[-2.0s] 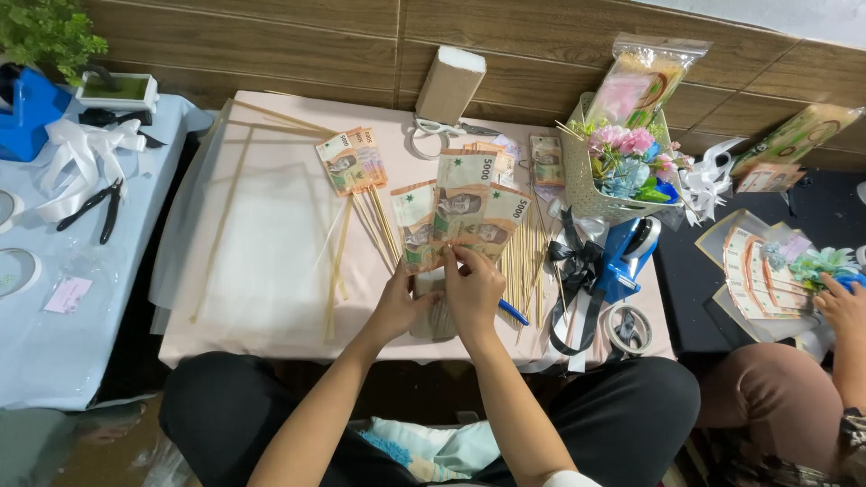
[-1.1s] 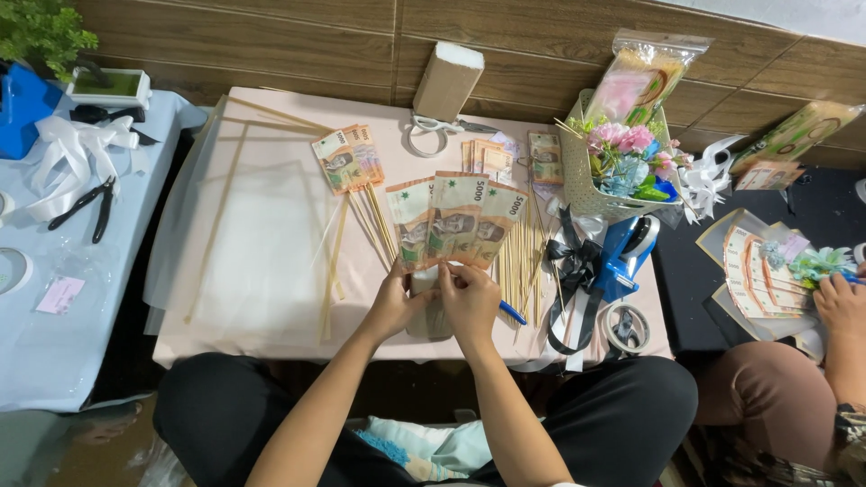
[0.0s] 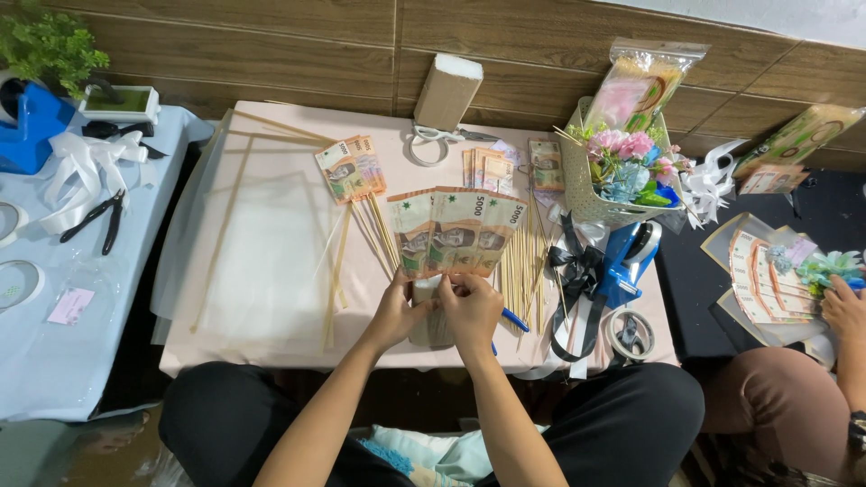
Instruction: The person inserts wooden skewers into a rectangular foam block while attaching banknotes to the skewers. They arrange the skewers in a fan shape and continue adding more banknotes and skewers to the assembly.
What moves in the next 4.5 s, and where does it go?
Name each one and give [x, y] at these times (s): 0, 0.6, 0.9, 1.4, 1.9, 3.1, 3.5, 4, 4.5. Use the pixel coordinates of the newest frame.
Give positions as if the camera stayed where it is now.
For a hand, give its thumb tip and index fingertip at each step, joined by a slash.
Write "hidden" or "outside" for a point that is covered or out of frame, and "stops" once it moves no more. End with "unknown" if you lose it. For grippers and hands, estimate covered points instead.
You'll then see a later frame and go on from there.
paper-wrapped foam block with banknote fan: [432, 315] [434, 313] [441, 313] [440, 313] [425, 306] [394, 332] stops
5000 banknote on a skewer: [456, 233] [455, 231] [455, 235] [447, 241] [412, 217] [394, 227] [402, 229] [396, 226] [401, 231]
left hand: [447, 302]/[431, 262] [440, 305]/[422, 266] [443, 307]/[426, 266] [437, 305]/[431, 271] [426, 284]/[401, 253] [390, 285]/[390, 277] [396, 289]/[395, 283] [377, 242]/[384, 234] [385, 244]/[385, 259]
right hand: [447, 281]/[449, 281] [445, 283]/[447, 287] [467, 217]/[471, 186] [435, 228]/[440, 197] [401, 348]/[442, 261] [387, 336]/[404, 286] [394, 334]/[412, 293] [396, 337]/[410, 290] [398, 339]/[410, 298]

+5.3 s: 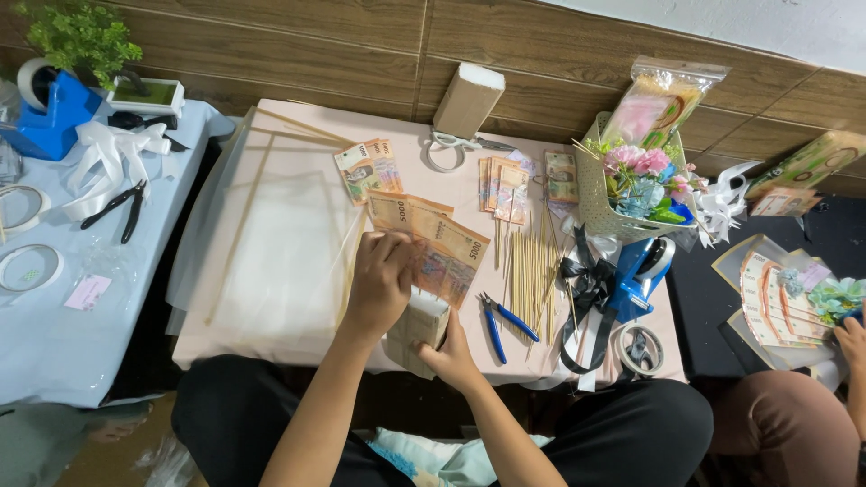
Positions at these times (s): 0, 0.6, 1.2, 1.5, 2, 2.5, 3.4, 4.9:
paper-wrapped foam block with banknote fan: [415, 334] [427, 338] [423, 350] [420, 351] [419, 352] [419, 352] [430, 349] [471, 356]
5000 banknote on a skewer: [424, 241] [452, 243] [407, 251] [403, 254] [402, 262] [404, 261] [433, 249] [451, 245]
left hand: [409, 254]/[416, 261] [421, 268]/[421, 256] [407, 253]/[403, 257] [406, 257]/[393, 268] [400, 262]/[395, 275] [394, 266]/[395, 277] [348, 237]/[359, 207] [436, 289]/[407, 269]
right hand: [418, 344]/[431, 306] [440, 347]/[441, 304] [423, 351]/[430, 309] [420, 352]/[427, 312] [423, 357]/[426, 316] [424, 355]/[426, 319] [435, 351]/[448, 301] [466, 313]/[437, 324]

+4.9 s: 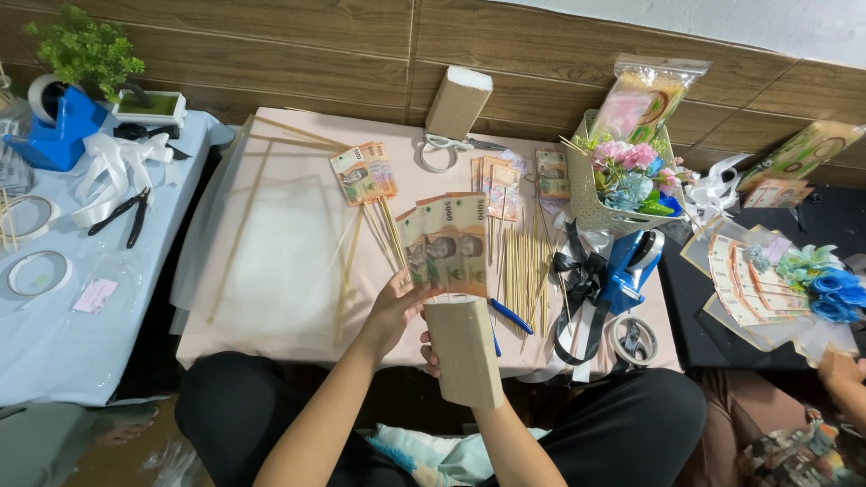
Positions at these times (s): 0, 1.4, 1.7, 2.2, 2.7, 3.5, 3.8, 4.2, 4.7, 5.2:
paper-wrapped foam block with banknote fan: [463, 352] [446, 344] [436, 354] [435, 361] [430, 357] [407, 296] [399, 293] [402, 299] [403, 301] [407, 305]
5000 banknote on a skewer: [441, 243] [443, 251] [434, 268] [432, 278] [433, 266] [386, 218] [384, 212] [399, 219] [398, 226] [409, 229]
5000 banknote on a skewer: hidden hidden hidden hidden hidden [502, 192] [502, 192] [498, 190] [493, 164] [525, 140]
left hand: [426, 286]/[400, 269] [437, 315]/[418, 261] [415, 296]/[411, 260] [403, 282]/[406, 258] [410, 296]/[403, 258] [405, 285]/[383, 248] [397, 287]/[377, 256] [401, 291]/[382, 262] [403, 291]/[388, 255] [407, 294]/[394, 266]
right hand: [457, 310]/[430, 321] [452, 328]/[456, 295] [435, 340]/[447, 310] [436, 351]/[453, 303] [436, 341]/[462, 288] [490, 250]/[491, 247] [493, 242]/[492, 242] [496, 239]/[498, 243] [496, 233]/[494, 227] [465, 231]/[465, 222]

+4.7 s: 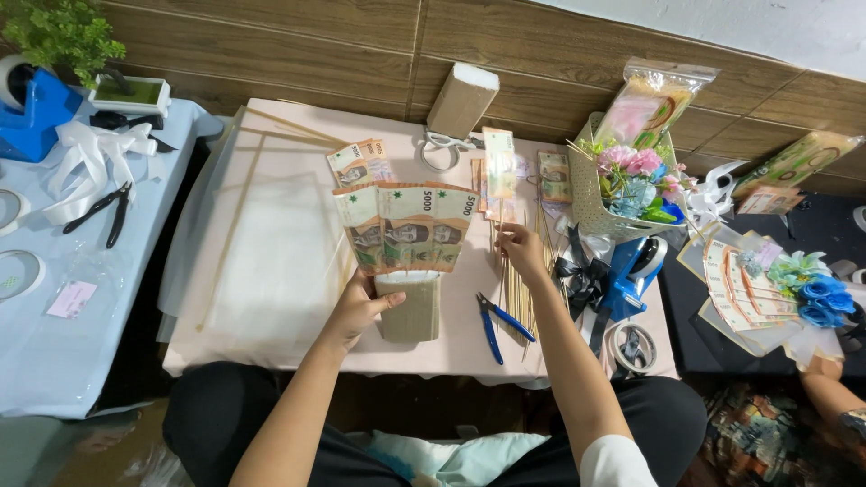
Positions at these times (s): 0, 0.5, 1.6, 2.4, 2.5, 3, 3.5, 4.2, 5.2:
5000 banknote on a skewer: [405, 229] [416, 232] [421, 235] [422, 235] [424, 235] stops
5000 banknote on a skewer: [499, 164] [540, 143] [516, 153] [508, 170] [505, 173] [501, 180] [506, 183] [498, 203] [496, 216]
left hand: [409, 297]/[393, 259] [413, 300]/[399, 270] [414, 301]/[400, 274] [412, 302]/[398, 274] [413, 304]/[399, 275] [413, 302]/[398, 276] [414, 305]/[402, 268] [413, 308]/[398, 263] [414, 309]/[396, 261]
right hand: [501, 235]/[499, 229] [475, 236]/[475, 226] [454, 254]/[460, 248] [439, 266]/[445, 256] [441, 269]/[444, 259] [440, 274]/[442, 268] [447, 252]/[448, 236] [444, 265]/[448, 228] [446, 276]/[451, 232]

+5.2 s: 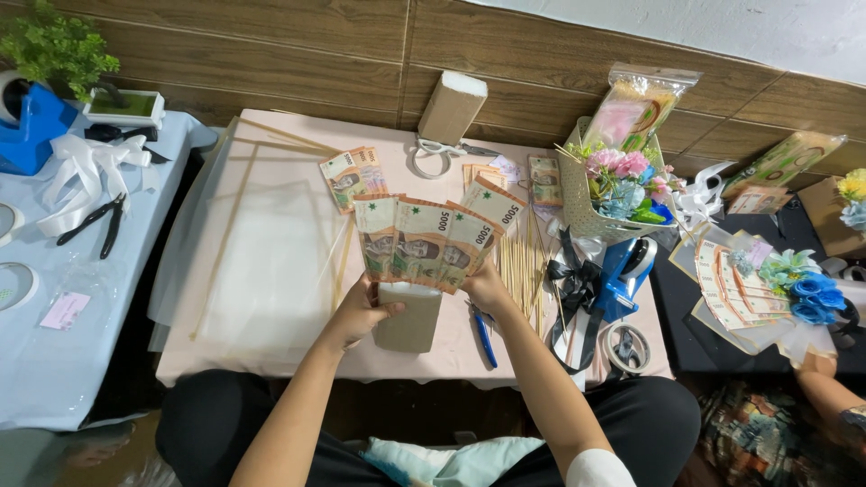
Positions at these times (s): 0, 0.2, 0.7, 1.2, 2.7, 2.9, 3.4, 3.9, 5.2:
paper-wrapped foam block with banknote fan: [406, 318] [406, 318] [406, 316] [406, 314] [423, 327] [419, 329] stops
5000 banknote on a skewer: [486, 219] [484, 220] [479, 211] [479, 206] [388, 213] stops
5000 banknote on a skewer: hidden hidden hidden hidden [487, 149] [448, 144] [442, 147] [441, 156] [432, 174]
left hand: [407, 313]/[389, 266] [408, 313]/[391, 265] [406, 306]/[393, 269] [405, 301]/[392, 269] [432, 312]/[420, 289] stops
right hand: [437, 279]/[442, 236] [435, 277]/[433, 246] [490, 246]/[493, 241] [494, 252]/[494, 253] [450, 260]/[451, 246] [435, 253]/[435, 241] [426, 255]/[430, 251] [420, 257]/[427, 255] [420, 270]/[421, 274]

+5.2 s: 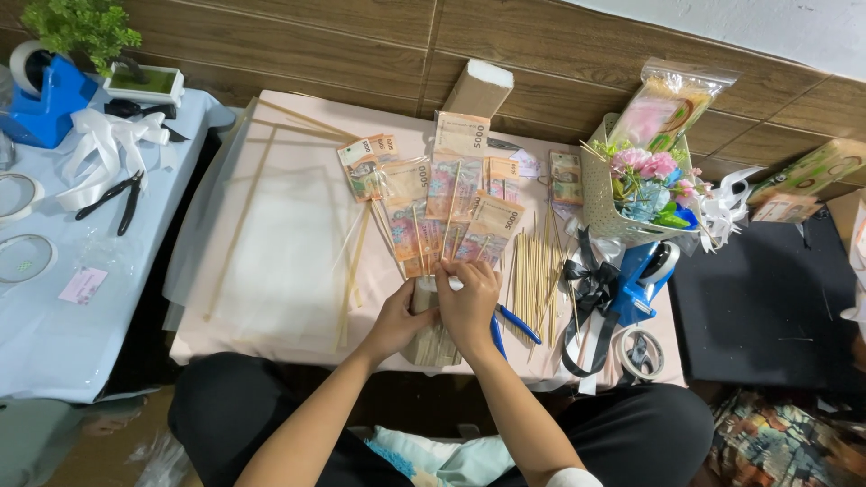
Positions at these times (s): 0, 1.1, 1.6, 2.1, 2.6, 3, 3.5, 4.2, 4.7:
5000 banknote on a skewer: [410, 208] [412, 207] [410, 209] [407, 207] [409, 208] [408, 209] [406, 207] [382, 202] [397, 204]
5000 banknote on a skewer: [457, 168] [461, 178] [457, 191] [452, 205] [453, 206] [452, 211] [447, 207] [422, 196] [438, 201]
5000 banknote on a skewer: [502, 179] [502, 179] [502, 179] [502, 179] [502, 179] [502, 179] [502, 179] [504, 185] [567, 158]
left hand: [452, 312]/[443, 284] [453, 315]/[444, 289] [447, 314]/[442, 284] [444, 313]/[441, 282] [442, 314]/[442, 282] [442, 316]/[439, 288] [446, 310]/[441, 284] [441, 293]/[426, 280] [446, 299]/[431, 276]
right hand: [439, 266]/[440, 270] [442, 253]/[450, 252] [440, 264]/[444, 265] [435, 274]/[441, 276] [436, 277]/[441, 280] [436, 280]/[441, 285] [433, 275]/[438, 278] [502, 244]/[503, 245] [532, 231]/[538, 225]

